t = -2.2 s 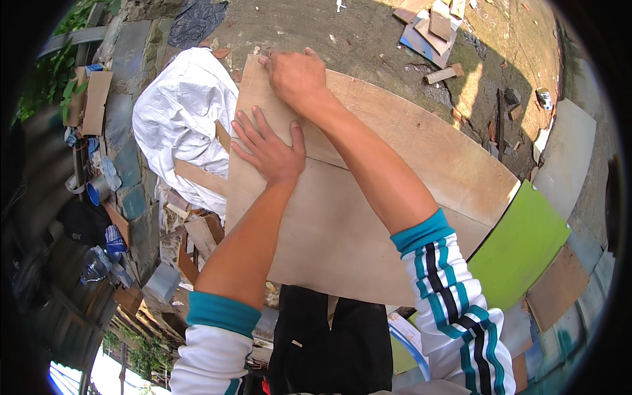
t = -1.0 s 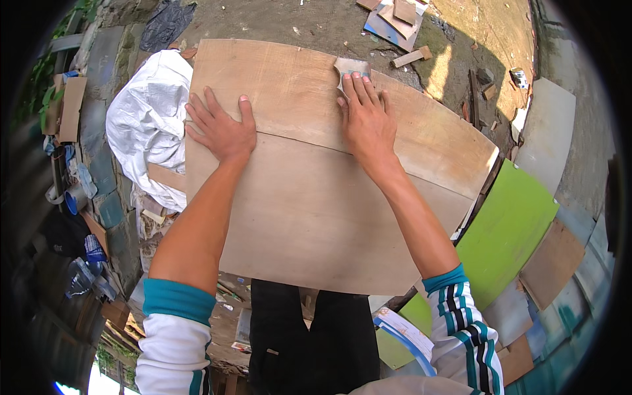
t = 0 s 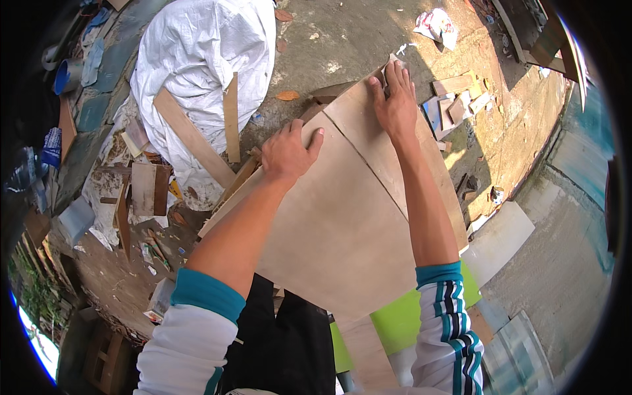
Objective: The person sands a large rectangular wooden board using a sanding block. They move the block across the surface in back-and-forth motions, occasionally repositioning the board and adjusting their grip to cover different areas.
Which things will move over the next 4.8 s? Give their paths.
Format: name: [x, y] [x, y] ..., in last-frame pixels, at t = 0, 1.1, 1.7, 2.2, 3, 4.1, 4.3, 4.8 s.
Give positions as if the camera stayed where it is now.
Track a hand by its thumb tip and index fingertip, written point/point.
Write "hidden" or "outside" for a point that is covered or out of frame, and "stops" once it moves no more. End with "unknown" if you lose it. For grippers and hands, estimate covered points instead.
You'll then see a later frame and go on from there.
small sandpaper piece: [393, 62] [331, 94] [334, 92] [354, 81] [376, 67] [295, 121] [315, 115] [237, 193]
large rectangular plywood board: [331, 217] [335, 223] [332, 222] [330, 220] [328, 220] [312, 221] [319, 222] [334, 221]
left hand: [320, 132]/[299, 128] [319, 135]/[298, 128] [319, 137]/[299, 131] [317, 138]/[297, 130] [316, 138]/[296, 129] [281, 136]/[275, 124] [213, 195]/[203, 188] [190, 214]/[206, 209]
right hand: [375, 78]/[392, 62] [340, 107]/[338, 89] [345, 105]/[343, 87] [342, 103]/[342, 90] [356, 89]/[357, 77] [305, 131]/[302, 116] [312, 126]/[312, 113] [242, 195]/[240, 185]

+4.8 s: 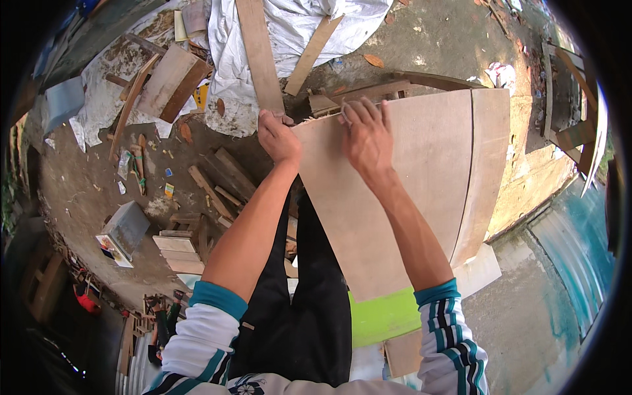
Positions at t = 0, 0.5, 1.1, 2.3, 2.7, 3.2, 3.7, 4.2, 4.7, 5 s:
small sandpaper piece: [346, 111] [295, 120] [303, 111] [287, 125] [347, 100] [291, 122] [346, 103] [308, 118] [304, 121] [295, 123]
left hand: [261, 110]/[281, 114] [257, 125]/[281, 122] [273, 128]/[301, 140] [271, 130]/[296, 136] [268, 128]/[298, 147] [268, 126]/[298, 139] [266, 130]/[296, 148] [266, 129]/[297, 148] [267, 128]/[299, 142] [266, 127]/[300, 142]
right hand: [353, 115]/[353, 105] [299, 142]/[299, 124] [303, 124]/[304, 113] [286, 146]/[282, 134] [334, 114]/[334, 100] [304, 131]/[305, 120] [348, 115]/[347, 107] [308, 132]/[308, 121] [323, 125]/[322, 116] [312, 131]/[308, 121]

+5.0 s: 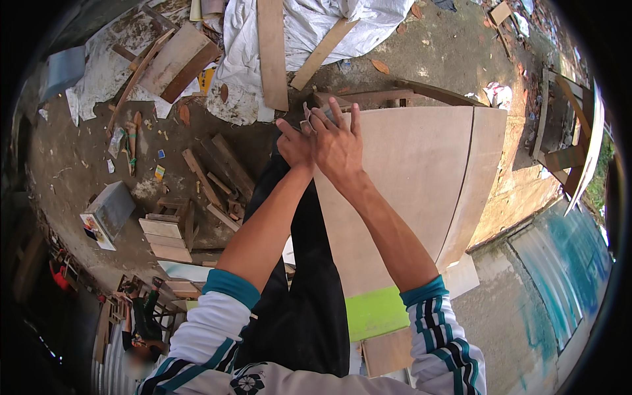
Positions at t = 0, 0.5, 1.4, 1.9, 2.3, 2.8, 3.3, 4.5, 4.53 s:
small sandpaper piece: [309, 115] [344, 107] [393, 104] [436, 117] [433, 117] [434, 116] [430, 97] [319, 120] [335, 116]
large rectangular plywood board: [397, 190] [388, 187] [387, 187] [385, 182] [385, 178] [381, 182] [379, 190] [394, 197] [390, 195]
left hand: [279, 115]/[308, 134] [275, 117]/[304, 136] [277, 117]/[303, 139] [317, 115]/[314, 116] [315, 116]/[313, 119] [327, 112]/[323, 119] [279, 78]/[286, 91] [342, 154]/[309, 133] [340, 153]/[306, 132]
right hand: [325, 125]/[321, 114] [351, 117]/[347, 106] [406, 114]/[406, 102] [421, 135]/[432, 121] [416, 135]/[428, 119] [415, 134]/[429, 119] [429, 113]/[429, 101] [328, 119]/[332, 122] [335, 118]/[337, 119]

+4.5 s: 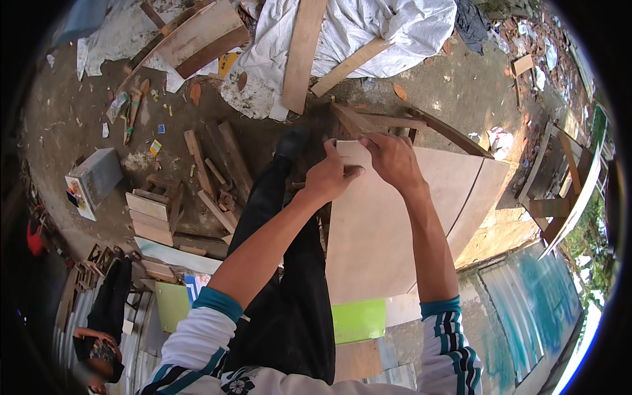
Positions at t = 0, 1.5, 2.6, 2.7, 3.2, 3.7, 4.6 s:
small sandpaper piece: [366, 137] [387, 135] [399, 140] [377, 137] [347, 136] [375, 133] [346, 132]
left hand: [359, 171]/[330, 142] [356, 168]/[326, 130] [353, 166]/[327, 131] [350, 167]/[328, 133] [352, 168]/[329, 133] [354, 164]/[320, 123] [341, 162]/[316, 123]
right hand: [367, 140]/[367, 140] [386, 146]/[383, 139] [399, 146]/[394, 141] [376, 146]/[373, 141] [346, 146]/[345, 140] [377, 145]/[376, 138] [347, 144]/[350, 134]

